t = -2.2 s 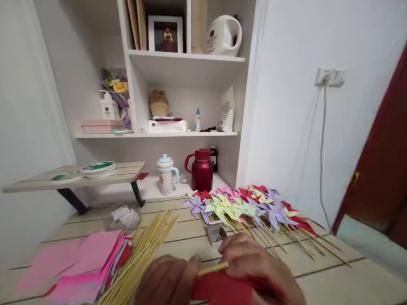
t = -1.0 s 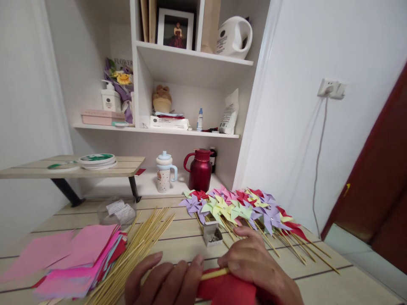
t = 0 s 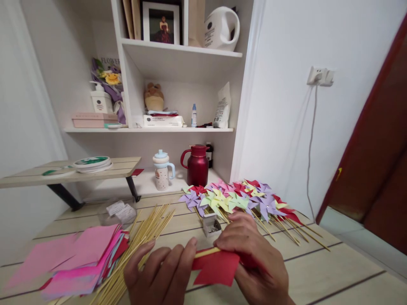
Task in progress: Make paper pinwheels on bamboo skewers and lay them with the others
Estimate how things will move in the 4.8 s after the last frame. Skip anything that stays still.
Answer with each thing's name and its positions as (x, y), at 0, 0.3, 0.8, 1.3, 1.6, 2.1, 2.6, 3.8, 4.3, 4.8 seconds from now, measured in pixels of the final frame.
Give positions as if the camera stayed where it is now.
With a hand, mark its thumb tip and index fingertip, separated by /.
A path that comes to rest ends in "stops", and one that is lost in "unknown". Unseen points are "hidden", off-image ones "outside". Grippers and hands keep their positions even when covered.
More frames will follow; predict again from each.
red paper pinwheel on skewer: (218, 266) (215, 252) (215, 231) (185, 221) (170, 216) (175, 217) (186, 211) (177, 218) (181, 214) (184, 209)
left hand: (187, 262)/(194, 244) (185, 257)/(195, 249) (200, 248)/(205, 244) unknown
right hand: (226, 249)/(218, 252) (221, 242)/(217, 246) (214, 227)/(220, 233) (218, 213)/(213, 215) (187, 247)/(192, 244) (183, 263)/(189, 257) (188, 250)/(193, 252) (185, 258)/(192, 258) (186, 249)/(194, 255) (188, 246)/(195, 251)

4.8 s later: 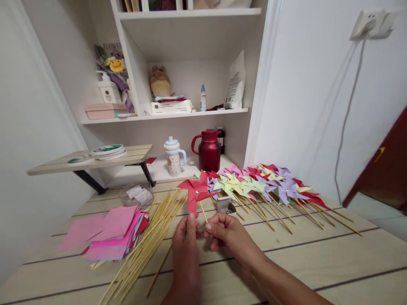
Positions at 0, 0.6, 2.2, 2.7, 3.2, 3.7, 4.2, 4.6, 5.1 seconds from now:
red paper pinwheel on skewer: (196, 191) (193, 195) (190, 196) (190, 196) (192, 190) (205, 175) (251, 154) (246, 159) (236, 160)
left hand: (195, 214)/(200, 224) (196, 214)/(196, 222) (202, 220)/(204, 225) (205, 222)/(204, 224) (204, 217)/(201, 217) (199, 212)/(198, 211) (213, 220)/(211, 221) (216, 224)/(216, 225) (219, 224)/(216, 224)
right hand: (203, 224)/(209, 229) (200, 228)/(206, 233) (197, 236)/(204, 235) (198, 232)/(206, 234) (199, 224)/(210, 228) (210, 211)/(216, 214) (247, 184)/(249, 188) (245, 187)/(248, 192) (235, 190)/(239, 195)

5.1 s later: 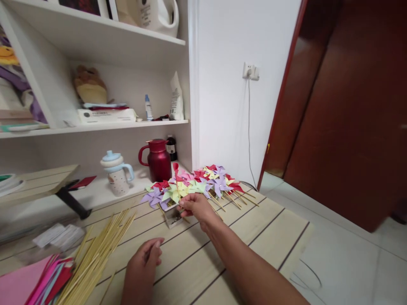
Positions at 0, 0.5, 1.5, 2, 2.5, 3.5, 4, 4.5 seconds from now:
red paper pinwheel on skewer: (176, 173) (223, 169) (233, 184) (202, 191) (199, 186) (187, 195) (173, 201) (166, 208)
small box of pins: (172, 216) (172, 216) (172, 216) (172, 216) (172, 216) (146, 229) stops
left hand: (161, 242)/(162, 242) (161, 245)/(163, 243) (162, 244)/(163, 243) (162, 245)/(165, 244) (171, 242)/(172, 223) (146, 244)/(147, 248) (145, 244)/(145, 243) (144, 243)/(145, 244)
right hand: (176, 202)/(181, 205) (236, 192)/(236, 193) (251, 201)/(253, 204) (221, 213)/(223, 217) (214, 209)/(216, 214) (205, 217)/(207, 222) (193, 223)/(193, 227) (188, 230)/(187, 235)

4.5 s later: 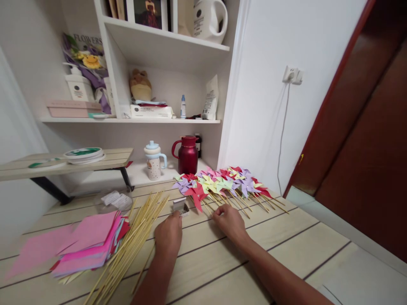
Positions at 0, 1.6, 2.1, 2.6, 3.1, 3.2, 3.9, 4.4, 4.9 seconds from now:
left hand: (179, 218)/(178, 220) (179, 218)/(179, 222) (179, 217)/(179, 222) (180, 218)/(180, 221) (181, 219)/(179, 215) (181, 219)/(180, 214) (103, 236)/(117, 223) (96, 249)/(102, 235) (100, 242)/(101, 238)
right hand: (217, 217)/(216, 220) (213, 216)/(212, 219) (212, 212)/(214, 215) (222, 203)/(221, 213) (214, 215)/(217, 227) (209, 223)/(216, 235) (196, 251)/(210, 258) stops

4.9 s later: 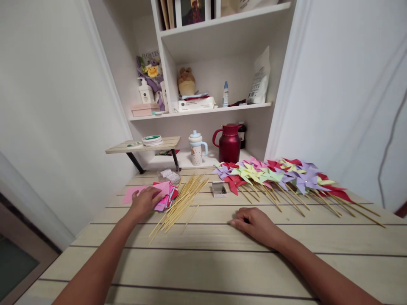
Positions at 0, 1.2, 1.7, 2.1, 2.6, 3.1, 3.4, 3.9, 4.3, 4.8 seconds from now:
pink paper square with slits: (160, 190) (158, 189) (158, 188) (158, 187) (148, 187) (218, 174) (234, 191) (233, 191) (229, 200) (224, 198)
left hand: (163, 195)/(163, 194) (163, 190)/(162, 192) (159, 191)/(160, 193) (159, 192)/(160, 192) (153, 183)/(155, 184) (220, 192)/(227, 188) (233, 209)/(241, 207) (198, 181)/(207, 183) (221, 191)/(230, 192) (219, 191)/(223, 192)
right hand: (232, 222)/(246, 229) (232, 222)/(245, 230) (232, 222)/(246, 230) (232, 223)/(246, 229) (231, 220)/(244, 229) (242, 177)/(228, 183) (240, 188)/(240, 187) (245, 186)/(242, 185) (238, 194)/(240, 196) (240, 191)/(239, 178)

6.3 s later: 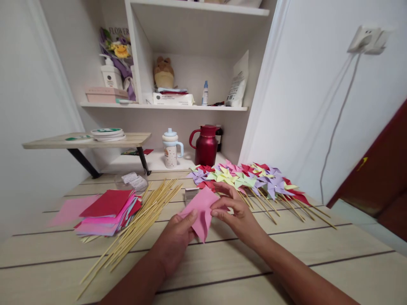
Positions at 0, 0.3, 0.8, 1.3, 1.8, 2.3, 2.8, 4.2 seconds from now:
pink paper square with slits: (200, 211) (200, 211) (194, 207) (195, 208) (197, 206) (199, 207) (199, 209) (207, 222)
left hand: (201, 211)/(209, 211) (197, 208)/(203, 204) (192, 204)/(194, 195) (193, 207)/(195, 195) (197, 208)/(201, 198) (200, 211)/(205, 201) (208, 215)/(208, 209) (206, 223)/(204, 197)
right hand: (211, 211)/(210, 214) (212, 212)/(208, 196) (212, 218)/(204, 211) (213, 219)/(204, 221) (208, 216)/(209, 220) (209, 216)/(212, 223) (209, 218)/(215, 225) (210, 226)/(209, 208)

